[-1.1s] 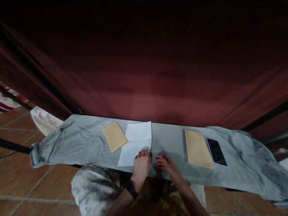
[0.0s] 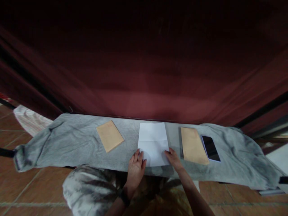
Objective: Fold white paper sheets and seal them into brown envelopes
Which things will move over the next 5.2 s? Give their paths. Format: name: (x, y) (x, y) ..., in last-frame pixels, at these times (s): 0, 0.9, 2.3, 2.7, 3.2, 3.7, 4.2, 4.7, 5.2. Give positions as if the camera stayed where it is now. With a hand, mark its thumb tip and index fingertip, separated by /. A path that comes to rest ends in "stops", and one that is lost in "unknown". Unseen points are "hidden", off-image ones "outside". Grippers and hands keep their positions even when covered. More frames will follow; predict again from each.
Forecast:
left hand: (144, 160)/(143, 153) (148, 151)/(146, 142) (145, 131)/(142, 125) (144, 131)/(141, 125) (154, 155)/(152, 145) (145, 157)/(139, 147) (154, 156)/(152, 145) (152, 154)/(154, 144) (147, 150)/(145, 141)
right hand: (165, 151)/(163, 152) (157, 152)/(157, 145) (157, 129)/(160, 124) (159, 143)/(160, 136) (155, 154)/(155, 145) (163, 155)/(166, 146) (165, 157)/(167, 147) (156, 152)/(155, 143) (158, 150)/(160, 142)

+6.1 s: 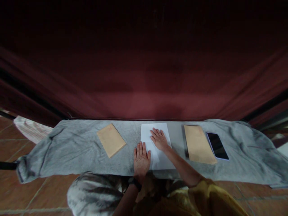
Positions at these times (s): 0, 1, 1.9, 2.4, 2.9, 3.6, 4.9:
left hand: (148, 152)/(144, 143) (145, 153)/(143, 146) (139, 156)/(139, 152) (141, 151)/(141, 154) (140, 154)/(140, 154) (156, 160)/(157, 148) (163, 149)/(160, 141)
right hand: (152, 137)/(151, 132) (173, 156)/(169, 148) (171, 151)/(170, 151) (172, 150)/(172, 145) (172, 152)/(172, 147) (154, 157)/(152, 147) (166, 156)/(167, 147)

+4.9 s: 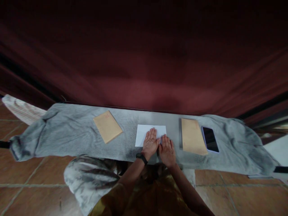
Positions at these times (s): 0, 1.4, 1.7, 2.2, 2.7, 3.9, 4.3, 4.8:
left hand: (159, 139)/(156, 131) (148, 135)/(146, 127) (144, 135)/(140, 128) (158, 145)/(158, 136) (159, 147)/(157, 137) (149, 134)/(149, 126) (148, 134)/(148, 126) (142, 135)/(138, 128)
right hand: (161, 146)/(163, 137) (154, 134)/(155, 127) (158, 136)/(161, 128) (159, 137)/(161, 129) (159, 137)/(162, 129) (160, 137)/(163, 130) (151, 135)/(151, 129) (161, 138)/(163, 130)

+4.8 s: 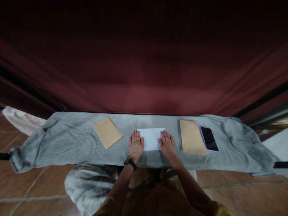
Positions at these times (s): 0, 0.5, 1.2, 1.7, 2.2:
white paper sheet: (151, 139) (151, 139) (152, 132) (151, 143) (151, 143)
left hand: (141, 139)/(138, 132) (140, 141)/(139, 139) (143, 148)/(147, 146) (142, 156)/(148, 153) (143, 157)/(149, 153)
right hand: (160, 140)/(162, 133) (162, 142)/(164, 134) (169, 140)/(167, 134) (152, 146)/(148, 140) (148, 135)/(145, 130)

